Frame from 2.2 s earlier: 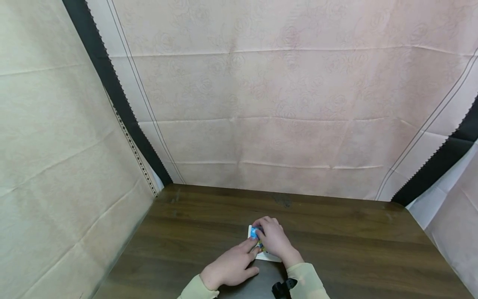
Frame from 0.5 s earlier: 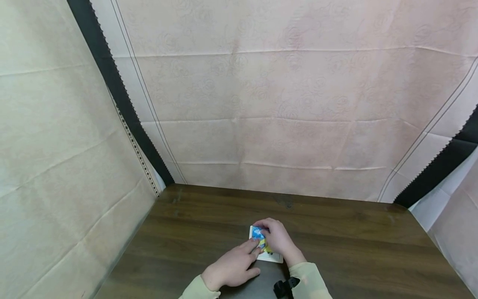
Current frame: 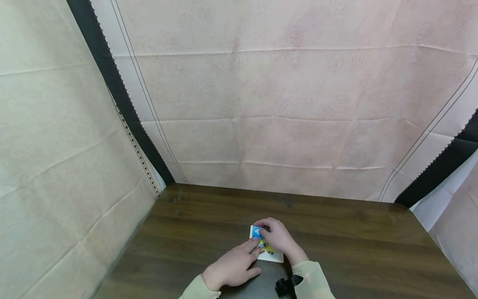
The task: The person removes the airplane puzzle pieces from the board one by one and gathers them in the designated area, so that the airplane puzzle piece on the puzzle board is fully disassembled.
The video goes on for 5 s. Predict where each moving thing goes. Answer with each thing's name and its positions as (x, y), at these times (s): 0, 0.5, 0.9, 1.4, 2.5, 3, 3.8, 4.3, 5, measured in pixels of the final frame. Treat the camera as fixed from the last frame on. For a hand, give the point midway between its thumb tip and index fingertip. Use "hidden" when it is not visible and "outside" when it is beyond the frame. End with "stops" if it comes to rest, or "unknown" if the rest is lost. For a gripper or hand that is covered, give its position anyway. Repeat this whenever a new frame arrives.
blue puzzle piece with white cloud: (257, 231) (258, 231) (260, 230) (271, 226) (303, 226) (302, 226) stops
right hand: (255, 228) (255, 229) (258, 226) (270, 222) (302, 222) (302, 223) (299, 228) stops

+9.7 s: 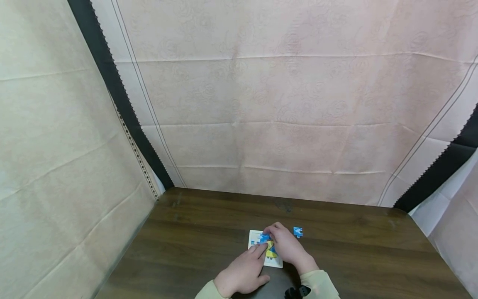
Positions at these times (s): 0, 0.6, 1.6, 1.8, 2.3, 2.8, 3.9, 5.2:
blue sky puzzle piece: (264, 238) (264, 238) (264, 237) (264, 237) (264, 238) (268, 233) (274, 233) (311, 233)
right hand: (264, 237) (264, 235) (263, 236) (264, 236) (263, 237) (268, 233) (274, 231) (313, 229)

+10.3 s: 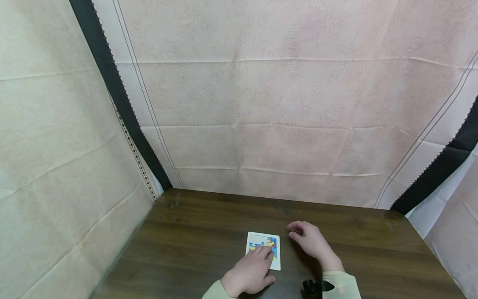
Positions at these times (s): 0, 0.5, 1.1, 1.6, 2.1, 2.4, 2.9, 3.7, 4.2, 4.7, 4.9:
right hand: (288, 231) (274, 240) (273, 240) (273, 240) (273, 241) (272, 240) (272, 241) (272, 239) (271, 240) stops

